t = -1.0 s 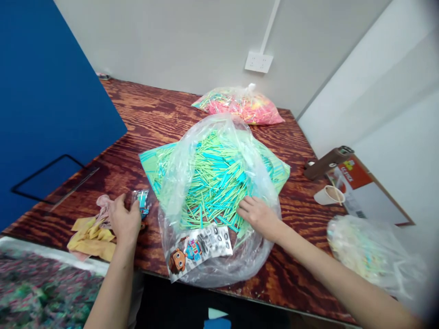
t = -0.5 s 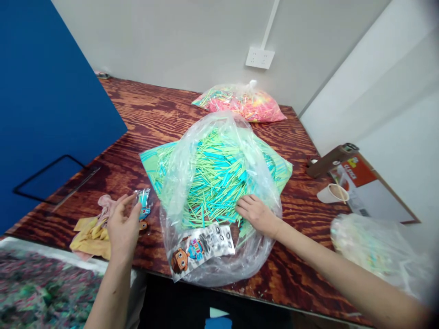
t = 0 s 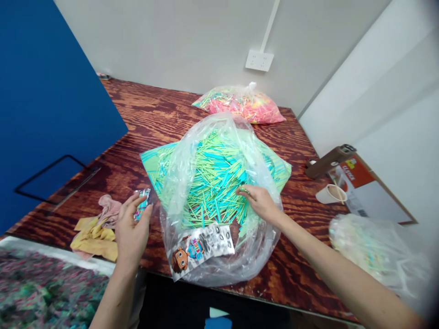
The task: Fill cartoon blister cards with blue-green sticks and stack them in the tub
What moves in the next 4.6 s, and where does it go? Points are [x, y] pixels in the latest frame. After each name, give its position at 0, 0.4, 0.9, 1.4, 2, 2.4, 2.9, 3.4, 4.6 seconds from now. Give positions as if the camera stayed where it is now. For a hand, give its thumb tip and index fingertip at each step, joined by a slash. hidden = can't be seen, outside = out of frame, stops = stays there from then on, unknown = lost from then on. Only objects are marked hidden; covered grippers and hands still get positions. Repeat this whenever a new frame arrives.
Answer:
cartoon stick packet: hidden hidden hidden [207, 239] [200, 244] [195, 250] [195, 251] [204, 256] [212, 256]
bunch of blue-green sticks: [241, 190] [239, 223] [241, 229] [240, 229] [239, 229] [247, 218] [235, 200] [241, 209] [216, 244]
right hand: [240, 191]/[237, 196] [236, 221]/[231, 224] [235, 227]/[229, 228] [234, 227]/[229, 230] [234, 227]/[229, 230] [241, 215]/[237, 216] [236, 205]/[231, 207] [235, 202]/[237, 199] [227, 233]/[220, 227]

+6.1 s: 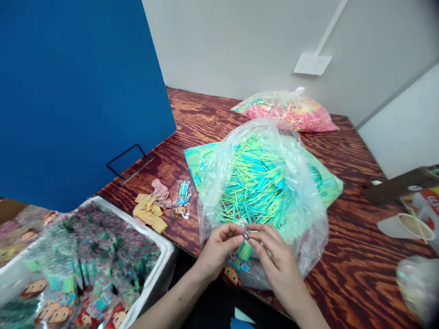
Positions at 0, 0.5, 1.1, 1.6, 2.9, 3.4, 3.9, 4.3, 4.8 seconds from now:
cartoon stick packet: [182, 198] [182, 198] [185, 200] [179, 187] [231, 244] [218, 244] [183, 198] [187, 195] [187, 195]
cartoon stick packet: [238, 259] [243, 252] [241, 266] [239, 266] [237, 253] [220, 247] [185, 200] [190, 197] [190, 197]
bunch of blue-green sticks: [244, 249] [247, 247] [243, 261] [241, 262] [238, 243] [219, 231] hidden hidden hidden
left hand: [245, 238]/[243, 235] [203, 199]/[206, 201] [187, 182]/[181, 183] [175, 175]/[170, 178] [224, 225]/[227, 219] [220, 233]/[218, 220] [186, 190]/[182, 179] [208, 199]/[208, 189] [229, 227]/[234, 220]
right hand: [251, 240]/[243, 240] [258, 244]/[250, 247] [254, 255]/[247, 259] [249, 255]/[239, 258] [245, 233]/[234, 235] [246, 231]/[242, 212] [278, 222]/[272, 222] [283, 204]/[277, 207] [277, 204]/[276, 206]

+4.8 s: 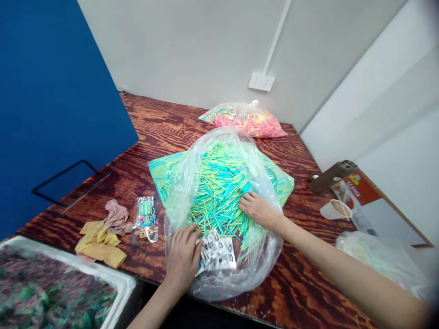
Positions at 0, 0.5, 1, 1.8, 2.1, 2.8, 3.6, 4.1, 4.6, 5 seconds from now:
bunch of green sticks: hidden [246, 192] [253, 210] [245, 240] [242, 242] [246, 244] [244, 240] [251, 239] [251, 241] [245, 239]
left hand: [199, 241]/[204, 232] [202, 241]/[204, 230] [208, 245]/[212, 229] [243, 240]/[251, 227] [240, 236]/[247, 231] [246, 249]/[252, 223] [222, 252]/[227, 251] [239, 249]/[243, 241] [246, 250]/[248, 258] [206, 245]/[209, 240]
right hand: [244, 208]/[243, 211] [245, 196]/[244, 202] [249, 210]/[244, 216] [239, 244]/[238, 227] [236, 243]/[231, 242] [238, 243]/[233, 228] [239, 240]/[236, 240] [252, 233]/[248, 232] [248, 242]/[244, 235] [240, 239]/[238, 240]

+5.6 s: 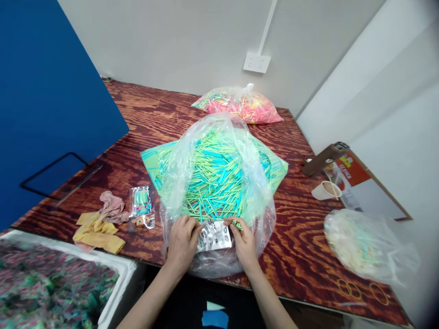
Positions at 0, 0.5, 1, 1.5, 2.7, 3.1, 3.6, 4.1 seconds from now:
cartoon stick packet: [202, 236] [188, 227] [184, 228] [192, 240] [195, 239] [184, 236] [193, 237] [204, 250]
bunch of green sticks: [237, 225] [237, 227] [236, 226] [237, 227] [236, 227] [235, 226] [236, 226] [243, 206]
left hand: [201, 226]/[199, 232] [185, 209]/[188, 213] [188, 208]/[185, 220] [197, 215]/[191, 218] [195, 212]/[191, 224] [185, 213]/[183, 218] [191, 220]/[192, 217] [211, 230]/[213, 238]
right hand: [232, 224]/[228, 222] [231, 225]/[226, 223] [231, 225]/[225, 223] [231, 225]/[225, 224] [231, 226]/[225, 225] [231, 226]/[225, 224] [231, 225]/[225, 225] [243, 201]/[240, 202]

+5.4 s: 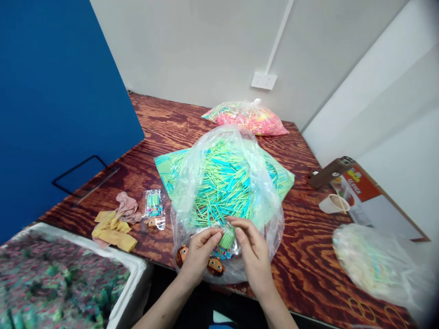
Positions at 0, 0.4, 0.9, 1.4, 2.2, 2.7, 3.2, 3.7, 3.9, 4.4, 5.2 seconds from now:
cartoon stick packet: [222, 250] [215, 248] [182, 239] [152, 210] [151, 205] stops
cartoon stick packet: hidden hidden hidden hidden hidden hidden hidden hidden hidden [205, 238] [193, 236]
bunch of green sticks: [227, 239] [220, 241] [182, 226] [155, 201] [151, 198] stops
bunch of blue sticks: hidden hidden hidden hidden hidden [233, 170] [247, 160] [248, 225] [247, 226] [245, 230] [245, 230]
left hand: [221, 234]/[224, 233] [217, 235]/[221, 238] [182, 221]/[182, 218] [150, 191]/[142, 185] [161, 207]/[162, 202] [164, 209]/[165, 206] [176, 216]/[177, 213] [243, 243]/[244, 220] [249, 251]/[252, 223] [206, 234]/[202, 231] [194, 216]/[193, 223]
right hand: [237, 229]/[229, 228] [228, 236]/[223, 237] [230, 243]/[223, 234] [248, 224]/[242, 224] [231, 185]/[228, 184] [232, 176]/[228, 177] [243, 164]/[240, 167] [241, 227]/[237, 227] [240, 229]/[235, 226] [240, 230]/[235, 233] [240, 230]/[235, 233]

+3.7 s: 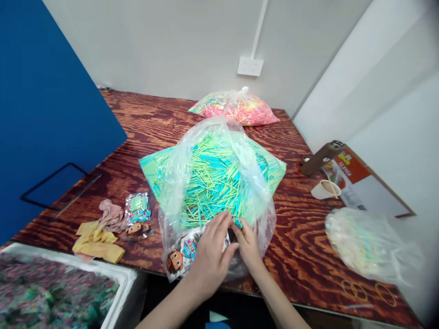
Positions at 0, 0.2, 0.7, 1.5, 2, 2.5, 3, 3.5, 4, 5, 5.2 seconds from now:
cartoon stick packet: hidden hidden [196, 240] [181, 241] [181, 233] [203, 248] [204, 242] [202, 245] [146, 224] [134, 209] [134, 209]
bunch of blue sticks: [238, 223] [237, 225] [236, 229] [236, 229] [236, 229] [240, 202] [206, 229] [202, 239] [143, 218] [134, 205] [134, 205]
left hand: [233, 243]/[234, 218] [241, 249]/[242, 220] [197, 236]/[193, 233] [181, 220]/[181, 227] [179, 221]/[179, 224] [203, 234]/[209, 238] [203, 231]/[207, 229] [202, 234]/[206, 234] [146, 209]/[146, 209] [144, 213]/[146, 207] [162, 214]/[165, 209]
right hand: [232, 225]/[229, 225] [232, 227]/[227, 224] [232, 228]/[227, 231] [231, 228]/[227, 231] [230, 228]/[227, 230] [245, 193]/[239, 196] [218, 216]/[218, 197] [213, 232]/[206, 228] [229, 228]/[224, 225] [238, 173]/[228, 173] [237, 172]/[232, 173]

